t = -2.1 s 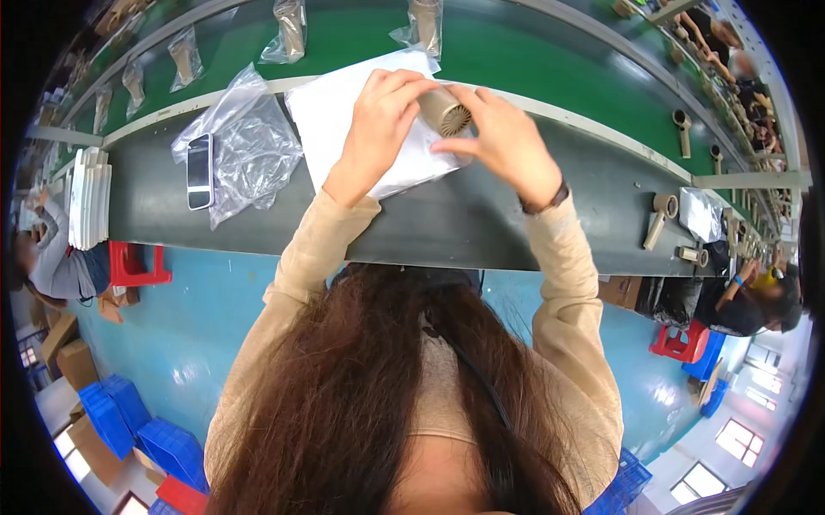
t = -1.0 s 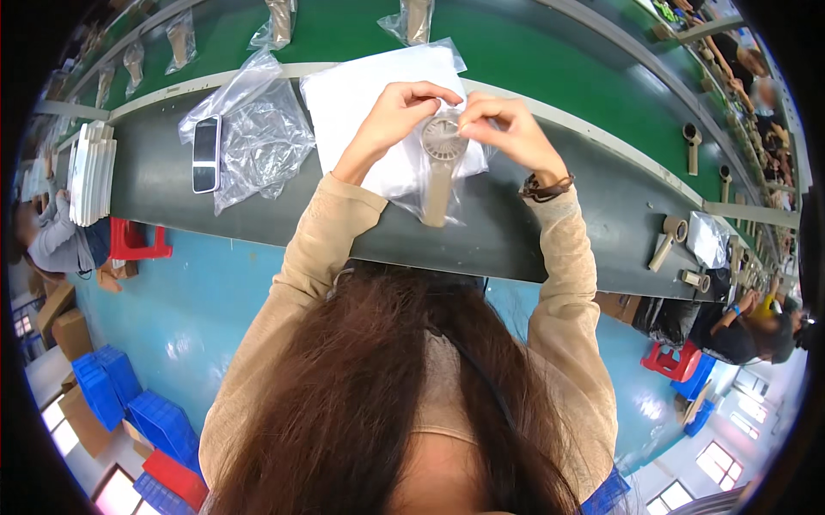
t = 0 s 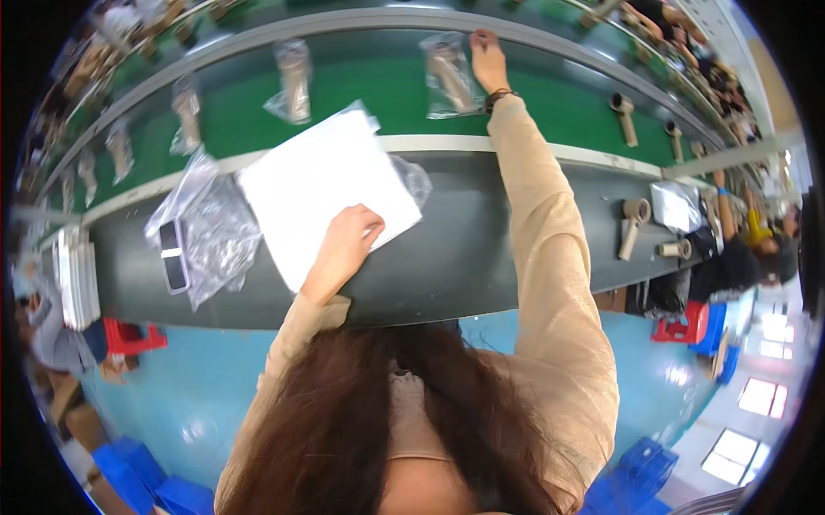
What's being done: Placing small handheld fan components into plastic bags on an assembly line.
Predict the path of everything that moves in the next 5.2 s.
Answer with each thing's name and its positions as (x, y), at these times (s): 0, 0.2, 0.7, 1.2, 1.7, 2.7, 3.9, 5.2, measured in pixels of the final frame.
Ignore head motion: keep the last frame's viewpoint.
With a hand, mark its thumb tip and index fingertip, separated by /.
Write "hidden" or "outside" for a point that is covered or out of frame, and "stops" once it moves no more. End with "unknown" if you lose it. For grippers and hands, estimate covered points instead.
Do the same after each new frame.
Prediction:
beige handheld fan: (624, 117) (624, 117) (612, 105) (591, 101) (573, 106) (400, 228) (371, 221) (373, 193)
left hand: (381, 227)/(379, 224) (369, 219)/(367, 216) (370, 245)/(363, 230) (349, 214)/(353, 206) (368, 224)/(370, 191) (385, 235)/(394, 183) (345, 167)/(361, 138) (335, 159)/(347, 132)
right hand: (473, 35)/(479, 31) (545, 62)/(547, 60) (607, 106)/(617, 90) (588, 94)/(592, 76) (591, 86)/(593, 81) (403, 227)/(446, 188) (393, 201)/(390, 196) (394, 191)/(396, 182)

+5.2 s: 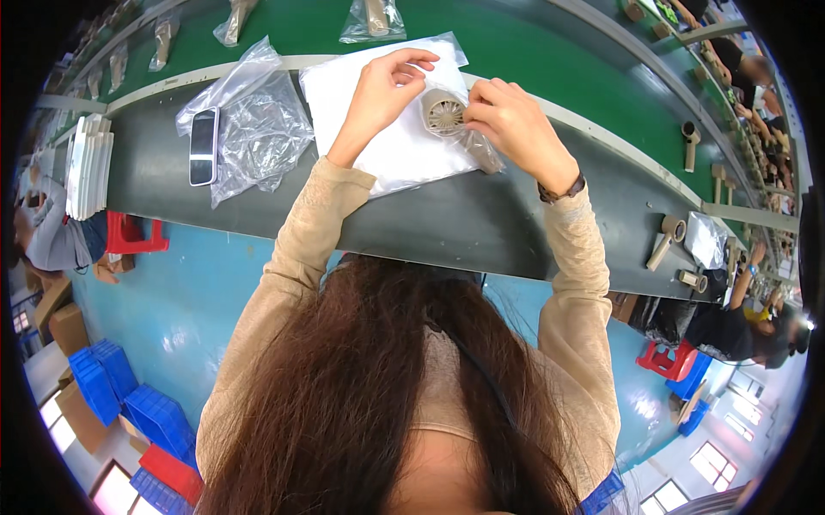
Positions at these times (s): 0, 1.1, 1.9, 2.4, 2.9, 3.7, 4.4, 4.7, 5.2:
beige handheld fan: (454, 122) (536, 42) (491, 30) stops
beige handheld fan: (690, 144) (690, 144) (668, 120) (660, 110) (577, 153) (512, 156) (463, 142) (451, 108) (421, 117)
clear plastic bag: (458, 129) (531, 45) (486, 35) stops
clear plastic bag: hidden hidden hidden hidden hidden (459, 143) (452, 124) (444, 122) (429, 126)
left hand: (416, 81)/(435, 60) (446, 162)/(446, 160) (421, 147)/(419, 143) (416, 139)/(420, 124) (448, 155)/(454, 120) (449, 142)/(455, 107) (446, 112)/(448, 60) (414, 84)/(434, 47) (397, 71)/(400, 53)
right hand: (471, 129)/(476, 120) (548, 8)/(557, 5) (671, 117)/(672, 114) (658, 96)/(673, 86) (602, 156)/(607, 139) (483, 163)/(541, 146) (446, 159)/(467, 117) (443, 132)/(460, 78) (439, 111)/(441, 106)

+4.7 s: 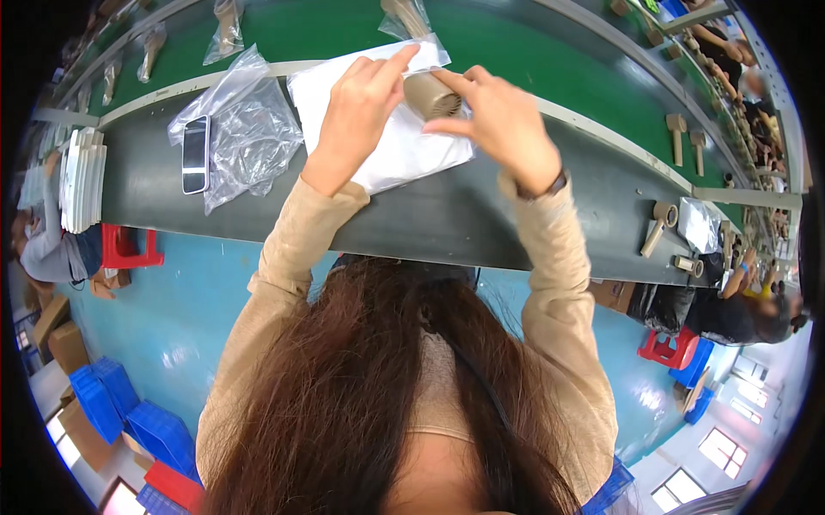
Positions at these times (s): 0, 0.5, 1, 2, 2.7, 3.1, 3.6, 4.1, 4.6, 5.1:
beige handheld fan: (432, 98) (406, 112) (401, 112) (455, 118) (577, 42) (513, 26) stops
beige handheld fan: (677, 136) (677, 136) (677, 136) (677, 136) (677, 136) (643, 95) (636, 98) (565, 163) (534, 168) (512, 161)
clear plastic bag: (428, 116) (416, 124) (414, 126) (448, 124) (580, 46) (446, 35) stops
left hand: (398, 83)/(416, 46) (381, 73)/(384, 55) (390, 79)/(396, 64) (405, 75)/(413, 65) (415, 153)/(418, 145) (412, 139)/(417, 129) (417, 142)/(423, 127) (420, 148)/(427, 138) (429, 150)/(434, 123) (418, 145)/(428, 120)
right hand: (428, 128)/(443, 75) (424, 109)/(426, 104) (421, 108)/(419, 105) (473, 63)/(476, 62) (542, 8)/(546, 3) (636, 86)/(658, 94) (639, 88)/(655, 91) (599, 175)/(591, 159) (563, 190)/(570, 174) (536, 184)/(553, 169)

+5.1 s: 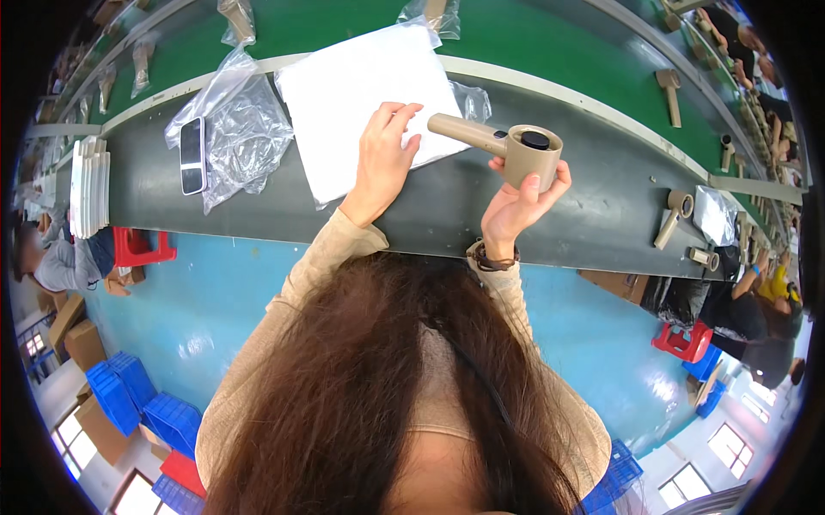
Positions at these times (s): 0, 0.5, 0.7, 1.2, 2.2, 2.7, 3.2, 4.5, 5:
beige handheld fan: (511, 148) (495, 155) (507, 172) (486, 156) (438, 73) (449, 91) (529, 18) outside outside
beige handheld fan: (670, 94) (670, 94) (670, 94) (670, 94) (670, 94) (670, 94) (670, 94) (560, 126) (490, 157)
clear plastic bag: hidden hidden hidden (425, 135) (438, 84) (446, 97) (523, 25) outside outside
left hand: (412, 133)/(420, 107) (413, 142)/(416, 120) (411, 140)/(410, 133) (424, 131)/(422, 125) (386, 52)/(387, 47) (390, 60)/(390, 58) (427, 159)/(424, 145) (435, 135)/(433, 130) (438, 128)/(441, 126)
right hand: (536, 172)/(556, 155) (516, 175)/(547, 162) (535, 195)/(558, 178) (501, 170)/(529, 160) (435, 74)/(452, 48) (431, 60)/(432, 55) outside (599, 133)/(596, 110) (488, 168)/(524, 150)

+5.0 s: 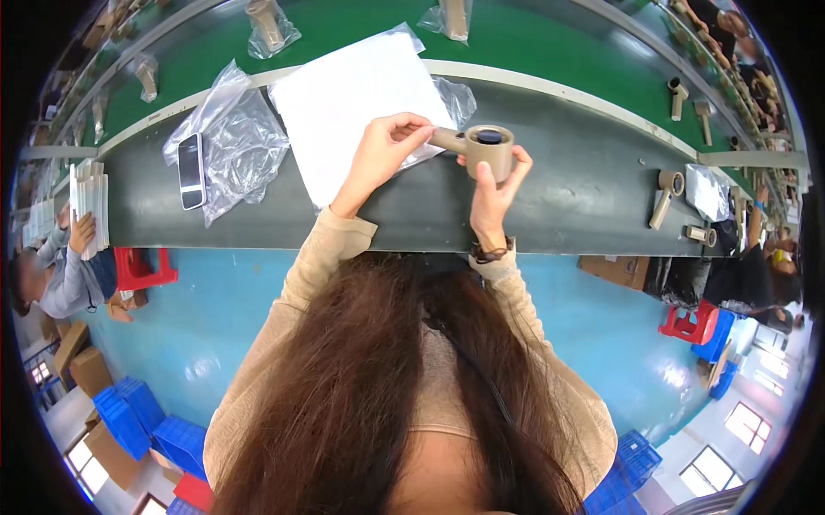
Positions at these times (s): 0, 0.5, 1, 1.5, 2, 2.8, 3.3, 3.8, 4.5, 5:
beige handheld fan: (478, 148) (421, 117) (400, 79) (394, 118) (480, 7) (236, 19) stops
beige handheld fan: (677, 97) (677, 97) (677, 97) (677, 97) (677, 97) (641, 61) (652, 83) (572, 83) (495, 151) (445, 125)
clear plastic bag: (425, 142) (423, 105) (411, 90) (402, 127) (474, 13) (235, 24) stops
left hand: (427, 129)/(430, 127) (408, 91)/(415, 93) (369, 46)/(367, 42) (390, 57)/(388, 53) (428, 141)/(422, 128) (398, 149)/(392, 136) (404, 136)/(401, 125) (411, 138)/(411, 120) (409, 142)/(411, 111) (418, 129)/(435, 96)
right hand: (478, 162)/(511, 143) (420, 136)/(458, 98) (424, 75)/(439, 63) (409, 96)/(411, 92) outside (641, 55)/(648, 60) (642, 56)/(641, 66) (608, 86)/(603, 75) (506, 162)/(539, 152) (442, 152)/(482, 114)

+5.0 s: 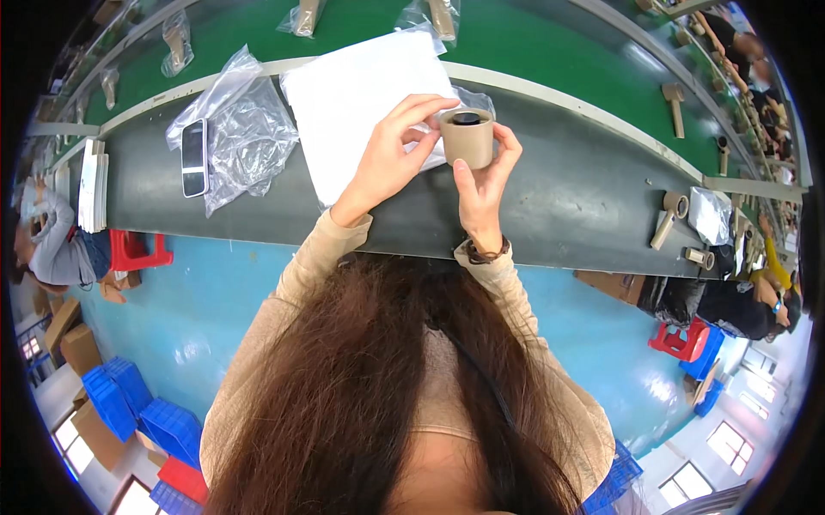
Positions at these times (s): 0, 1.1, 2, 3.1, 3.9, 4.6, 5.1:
beige handheld fan: (465, 136) (417, 119) (530, 12) (490, 25) stops
beige handheld fan: (674, 107) (674, 107) (674, 107) (629, 80) (529, 178) (485, 165) (427, 105)
clear plastic bag: (434, 136) (423, 127) (524, 12) (458, 35) stops
clear plastic bag: hidden hidden hidden hidden hidden (444, 143) (424, 109)
left hand: (434, 134)/(454, 102) (389, 70)/(411, 56) (441, 164)/(438, 150) (427, 140)/(420, 125) (431, 139)/(426, 128) (453, 134)/(445, 113) (411, 75)/(412, 61)
right hand: (456, 160)/(499, 124) (441, 119)/(440, 110) outside (637, 76)/(651, 75) (535, 184)/(557, 176) (467, 175)/(514, 162) (420, 117)/(442, 74)

